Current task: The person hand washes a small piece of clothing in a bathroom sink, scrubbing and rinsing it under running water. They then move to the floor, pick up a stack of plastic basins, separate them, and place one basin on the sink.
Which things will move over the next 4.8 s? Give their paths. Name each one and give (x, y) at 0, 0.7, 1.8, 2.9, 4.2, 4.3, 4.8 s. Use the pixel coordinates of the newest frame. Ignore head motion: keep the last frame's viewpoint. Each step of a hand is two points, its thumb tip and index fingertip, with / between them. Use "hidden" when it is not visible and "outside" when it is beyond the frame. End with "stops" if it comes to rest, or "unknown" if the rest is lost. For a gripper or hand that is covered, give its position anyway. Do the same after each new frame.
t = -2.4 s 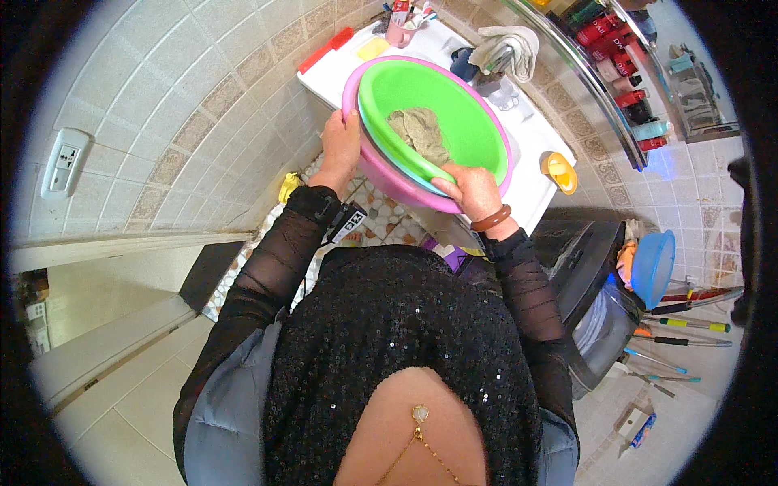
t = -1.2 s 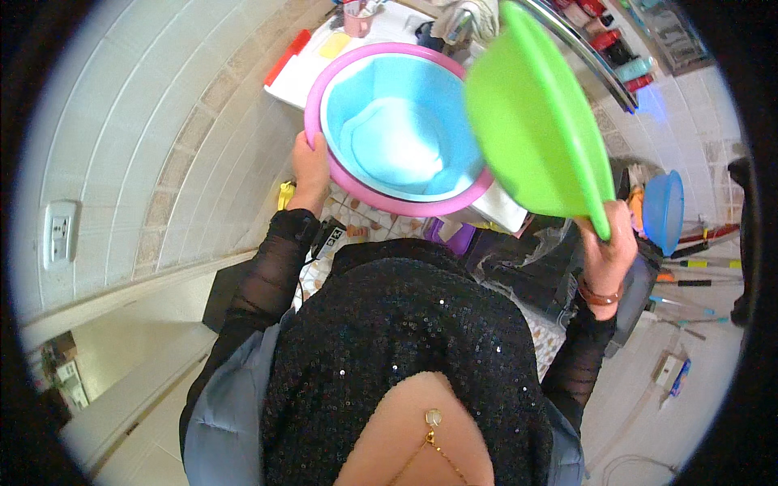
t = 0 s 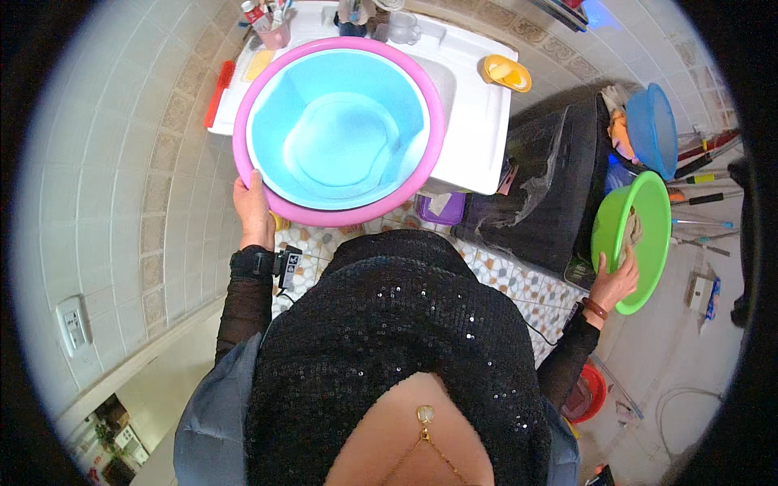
green plastic basin: (632, 241) (619, 229) stops
light blue ribbed basin: (338, 130) (333, 126) (649, 165) (661, 250) stops
pink plastic basin: (338, 134) (342, 126) (338, 132) (345, 108) (341, 90) stops
left hand: (253, 171)/(256, 170) (255, 159)/(259, 158) (247, 159)/(262, 157) (258, 99)/(270, 99) (345, 84)/(361, 82) (385, 79)/(411, 76) (434, 72)/(515, 113)
right hand: (608, 252)/(626, 244) (332, 212)/(355, 198) (670, 262)/(680, 250) (628, 267)/(639, 265) (562, 15)/(554, 7) (548, 9)/(541, 3) (548, 27)/(539, 20)

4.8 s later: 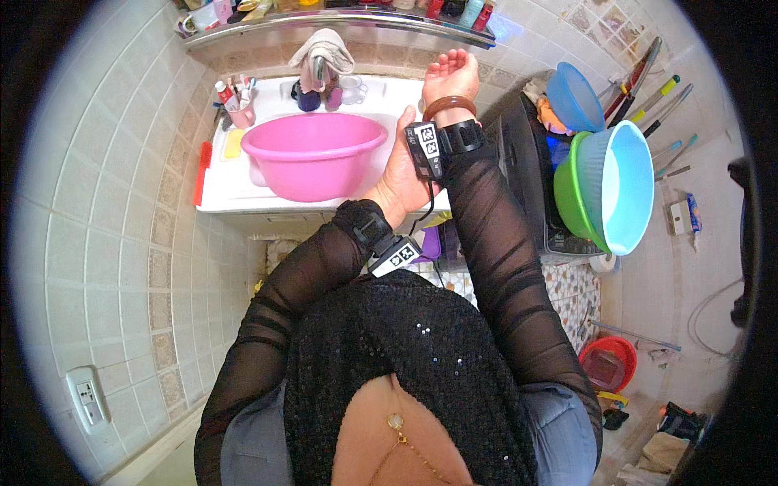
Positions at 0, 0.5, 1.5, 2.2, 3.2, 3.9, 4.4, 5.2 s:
steel wool scrubber: hidden hidden (222, 119) (222, 119) (222, 119) (213, 115) (206, 113) (284, 114)
left hand: (400, 108)/(460, 121) (422, 118)/(477, 126) (470, 135)/(453, 109) (417, 132)/(418, 113) (220, 146)/(222, 151) (231, 132)/(228, 134) (200, 121)/(198, 124) (276, 135)/(281, 126)
right hand: (465, 54)/(458, 52) (442, 22)/(447, 24) (425, 24)/(435, 14) (395, 77)/(392, 79) (351, 107)/(344, 96) (369, 105)/(368, 105) (370, 114)/(366, 113) (308, 96)/(292, 107)

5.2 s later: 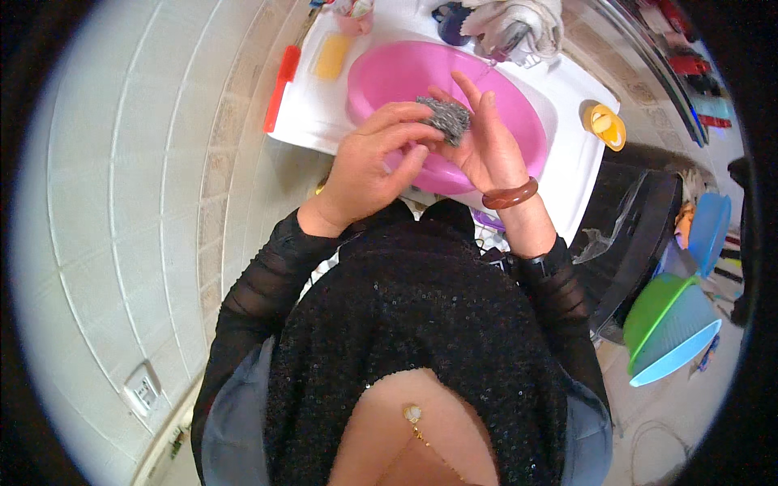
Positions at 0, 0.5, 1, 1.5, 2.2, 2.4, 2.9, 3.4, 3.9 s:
steel wool scrubber: (445, 119) (395, 170) (349, 202) (346, 181) (331, 184) (329, 185) (341, 182) (369, 232) (508, 233)
left hand: (420, 149)/(433, 136) (381, 232)/(387, 218) (328, 258)/(331, 255) (326, 223)/(327, 221) (329, 207)/(319, 193) (323, 207)/(319, 194) (323, 206)/(319, 194) (325, 228)/(321, 215) (363, 105)/(334, 93)
right hand: (489, 91)/(450, 77) (408, 155)/(388, 129) (358, 186)/(343, 192) (355, 169)/(348, 175) (336, 176)/(332, 174) (333, 175)/(329, 175) (347, 173)/(342, 173) (376, 220)/(369, 220) (518, 215)/(512, 210)

